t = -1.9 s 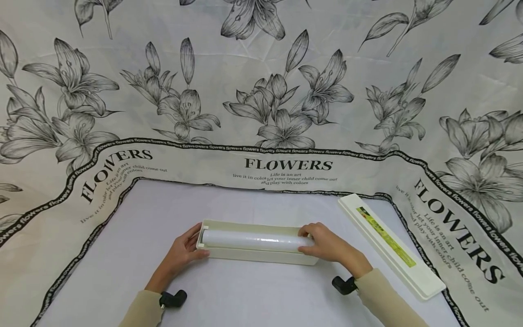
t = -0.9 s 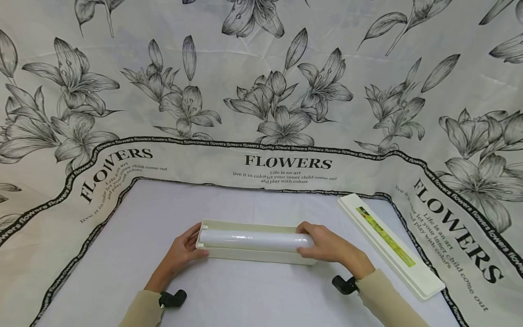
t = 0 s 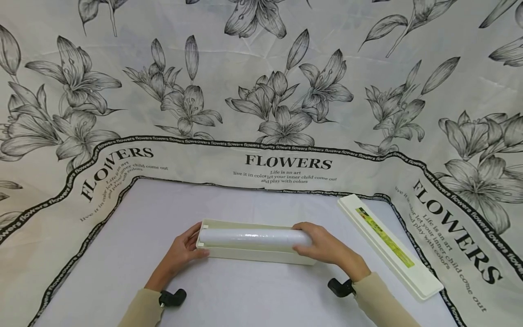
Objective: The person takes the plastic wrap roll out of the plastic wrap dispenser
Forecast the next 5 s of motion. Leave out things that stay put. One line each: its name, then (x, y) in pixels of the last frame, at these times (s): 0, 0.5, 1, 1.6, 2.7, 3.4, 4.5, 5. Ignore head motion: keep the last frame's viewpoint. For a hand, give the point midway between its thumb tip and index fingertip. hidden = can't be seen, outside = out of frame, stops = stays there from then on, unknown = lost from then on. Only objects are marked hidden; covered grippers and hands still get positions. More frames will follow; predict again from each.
white plastic wrap roll: (256, 238) (256, 238) (261, 240) (264, 239) (269, 233) (275, 227) (280, 227) (283, 227)
right hand: (299, 238) (300, 239) (305, 241) (308, 241) (313, 238) (319, 236) (323, 239) (325, 240)

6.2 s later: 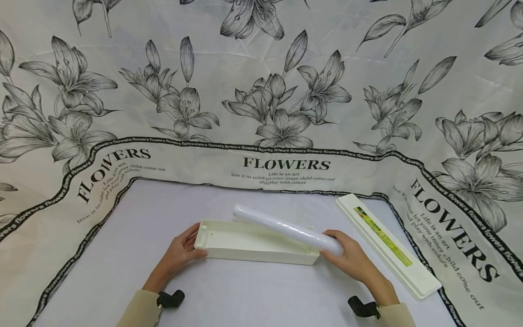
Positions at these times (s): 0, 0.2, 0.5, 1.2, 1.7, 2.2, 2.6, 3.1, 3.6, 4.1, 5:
white plastic wrap roll: (287, 228) (288, 228) (289, 228) (297, 228) (301, 229) (303, 228) (303, 229) (304, 230) (308, 230) (311, 231) (315, 231)
right hand: (329, 241) (330, 241) (331, 241) (339, 242) (342, 243) (343, 243) (343, 244) (344, 245) (347, 246) (350, 247) (353, 248)

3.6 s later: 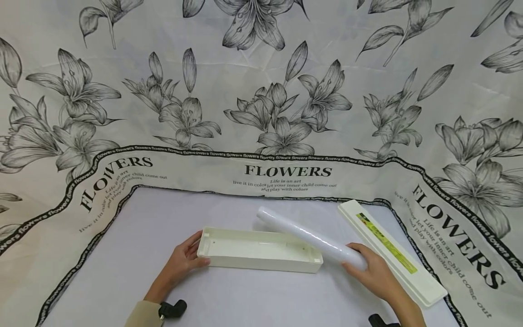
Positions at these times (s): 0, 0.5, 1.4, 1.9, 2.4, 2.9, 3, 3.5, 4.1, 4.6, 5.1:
white plastic wrap roll: (311, 236) (314, 238) (318, 238) (319, 238) (322, 238) (323, 239) (323, 239) (324, 238) (327, 238) (328, 239) (331, 240)
right hand: (350, 252) (354, 254) (357, 254) (358, 254) (361, 255) (361, 256) (362, 256) (362, 256) (365, 257) stops

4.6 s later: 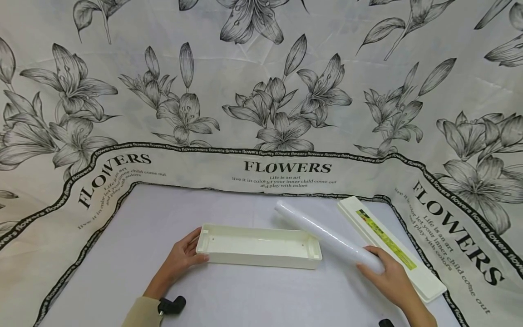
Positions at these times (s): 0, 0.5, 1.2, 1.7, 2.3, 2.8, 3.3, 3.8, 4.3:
white plastic wrap roll: (328, 235) (330, 236) (332, 236) (333, 236) (335, 236) (338, 236) (344, 236) (347, 237) (353, 240)
right hand: (366, 254) (367, 256) (368, 256) (370, 256) (372, 256) (375, 257) (381, 259) (383, 260) (388, 264)

